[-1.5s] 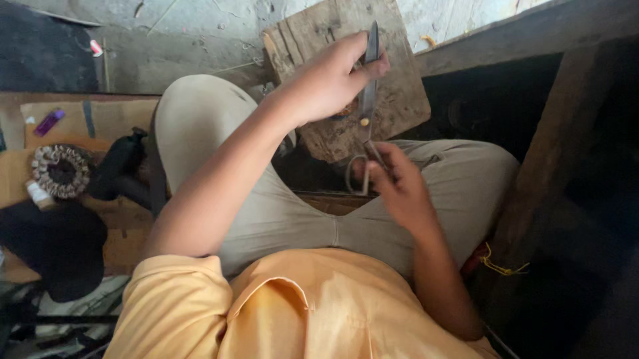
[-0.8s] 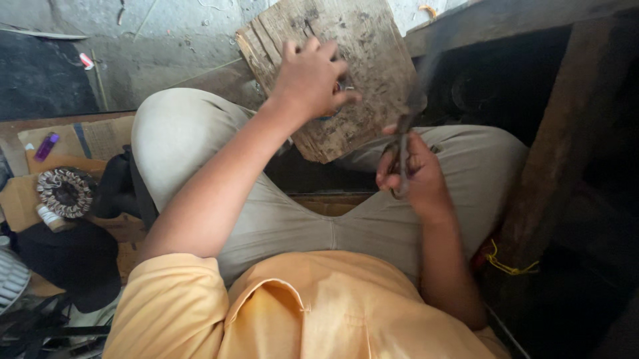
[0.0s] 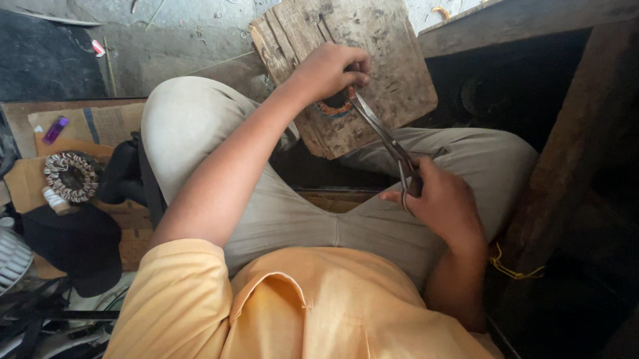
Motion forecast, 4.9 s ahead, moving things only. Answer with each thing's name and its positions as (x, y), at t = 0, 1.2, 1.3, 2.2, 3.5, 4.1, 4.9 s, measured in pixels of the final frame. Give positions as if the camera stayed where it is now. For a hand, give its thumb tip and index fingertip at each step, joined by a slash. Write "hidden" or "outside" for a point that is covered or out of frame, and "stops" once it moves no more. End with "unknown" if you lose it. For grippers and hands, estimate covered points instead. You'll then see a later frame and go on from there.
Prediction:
large metal scissors: (387, 142) (385, 143) (386, 143) (404, 101) outside stops
short thin wire with white sleeve: hidden hidden hidden (377, 6) (382, 43) stops
left hand: (366, 81)/(360, 76) (376, 85)/(368, 75) (375, 84)/(367, 75) (358, 10)/(362, 13) (379, 43)/(380, 35) (375, 30)/(375, 20) (381, 36)/(373, 8)
right hand: (383, 197)/(411, 167) (364, 173)/(397, 178) (365, 174)/(397, 179) (381, 135)/(395, 136) (384, 50)/(390, 39) (387, 53)/(387, 52) (385, 55)/(384, 57)

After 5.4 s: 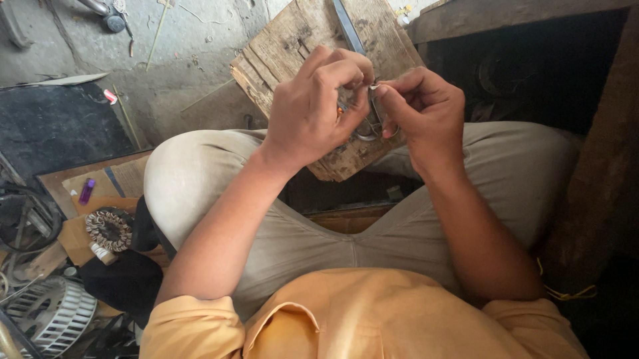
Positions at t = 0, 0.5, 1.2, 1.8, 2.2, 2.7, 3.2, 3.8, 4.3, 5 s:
short thin wire with white sleeve: (374, 87) (372, 89) (385, 81) (377, 87) (396, 67) (384, 82) (385, 78) (383, 74) (379, 83) (378, 84)
left hand: (371, 81)/(353, 75) (372, 90)/(356, 92) (375, 89)/(355, 82) (374, 88)/(343, 84) (359, 84)/(329, 71) (379, 87)/(349, 72) (382, 88)/(347, 52) (372, 85)/(356, 74) (373, 82)/(351, 73) (373, 81)/(349, 81)
right hand: (382, 89)/(383, 92) (379, 92)/(383, 100) (394, 83)/(400, 94) (384, 90)/(389, 99) (409, 69)/(413, 80) (392, 88)/(396, 89) (394, 84)/(394, 81) (397, 81)/(396, 81) (388, 89)/(389, 91) (385, 92)/(384, 92)

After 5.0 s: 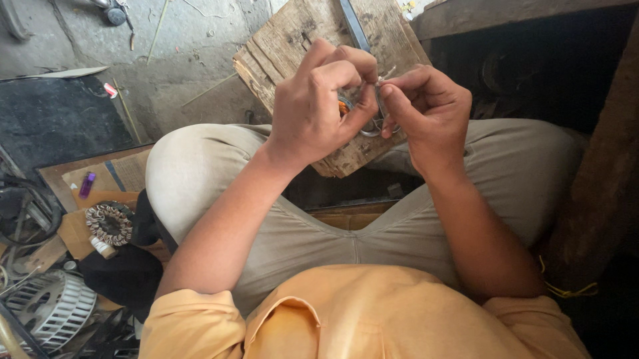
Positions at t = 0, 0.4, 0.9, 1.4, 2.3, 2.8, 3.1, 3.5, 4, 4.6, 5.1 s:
left hand: (375, 77)/(351, 76) (369, 80)/(349, 78) (352, 66)/(324, 46) (378, 79)/(347, 74) (338, 38)/(332, 17) (376, 79)/(364, 53) (371, 80)/(348, 67) (366, 74)/(343, 68) (372, 79)/(365, 65) (374, 83)/(358, 66) (361, 70)/(329, 59)
right hand: (387, 88)/(387, 88) (386, 90)/(391, 94) (398, 78)/(403, 85) (395, 82)/(397, 88) (395, 81)/(398, 86) (392, 80)/(395, 85) (389, 83)/(392, 88) (391, 81)/(394, 86) (395, 79)/(396, 86) (386, 85)/(389, 90) (394, 82)/(399, 88)

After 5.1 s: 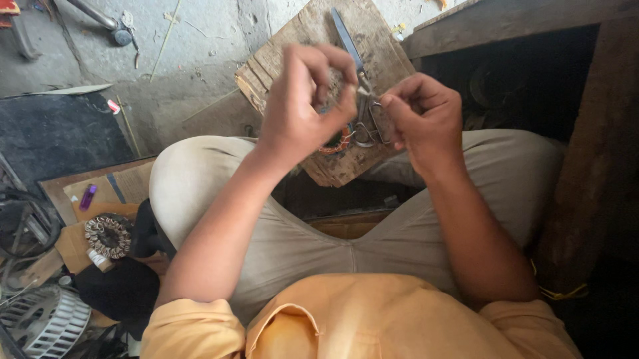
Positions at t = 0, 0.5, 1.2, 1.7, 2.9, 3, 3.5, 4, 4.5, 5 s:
short thin wire with white sleeve: (368, 94) (372, 97) (375, 92) (381, 96) (376, 101) (376, 102) (370, 98) (374, 97) (372, 102) (374, 93)
left hand: (355, 85)/(326, 75) (365, 97)/(348, 85) (360, 92)/(349, 71) (370, 102)/(355, 72) (362, 98)/(360, 96) (364, 97)/(360, 97) (356, 87)/(354, 90) (363, 97)/(357, 87) (359, 101)/(337, 92) (318, 53)/(301, 35)
right hand: (385, 97)/(390, 102) (384, 97)/(387, 102) (388, 95)/(397, 94) (382, 104)/(395, 103) (374, 108)/(386, 105) (372, 112)/(386, 107) (384, 100)/(389, 94) (381, 100)/(388, 95) (382, 104)/(387, 97) (391, 97)/(394, 91)

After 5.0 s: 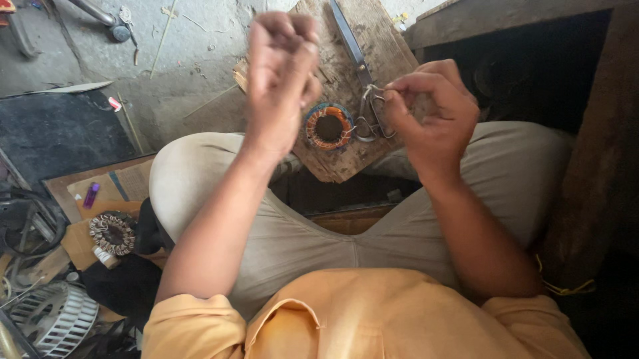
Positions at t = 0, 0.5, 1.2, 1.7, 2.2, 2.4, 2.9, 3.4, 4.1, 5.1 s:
left hand: (315, 49)/(298, 30) (362, 93)/(354, 84) (358, 91)/(349, 68) (368, 91)/(358, 83) (355, 73)/(346, 69) (372, 94)/(354, 70) (368, 88)/(334, 68) (368, 91)/(335, 70) (367, 81)/(341, 63) (367, 90)/(350, 67)
right hand: (391, 93)/(394, 87) (378, 100)/(386, 92) (377, 96)/(385, 92) (380, 91)/(388, 86) (387, 90)/(388, 86) (390, 88)/(387, 86) (385, 90)/(385, 88) stops

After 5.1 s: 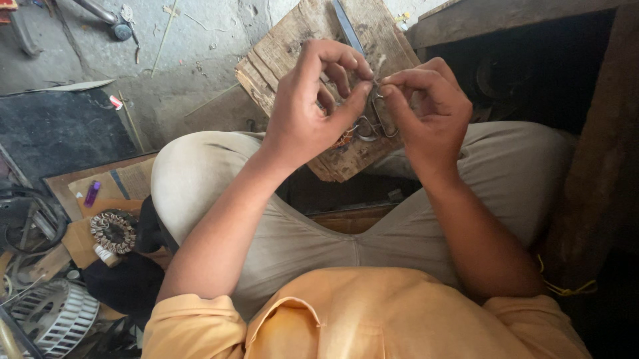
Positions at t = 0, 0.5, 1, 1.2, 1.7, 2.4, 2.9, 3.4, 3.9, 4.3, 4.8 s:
short thin wire with white sleeve: (376, 80) (374, 81) (376, 82) (374, 84) (378, 86) (375, 87) (372, 92) (371, 89) (371, 94) (373, 91) (377, 95)
left hand: (367, 88)/(350, 65) (365, 81)/(364, 70) (369, 81)/(364, 74) (363, 82)/(356, 79) (371, 90)/(367, 81) (362, 89)/(362, 73) (367, 87)/(363, 72) (365, 84)/(364, 65) (361, 99)/(367, 86) (368, 89)/(366, 76) (361, 100)/(366, 102)
right hand: (383, 90)/(389, 82) (385, 90)/(390, 84) (385, 89)/(391, 83) (386, 90)/(392, 83) (388, 92)/(390, 86) (385, 94)/(387, 87) (381, 101)/(375, 100) (379, 101)/(376, 99) stops

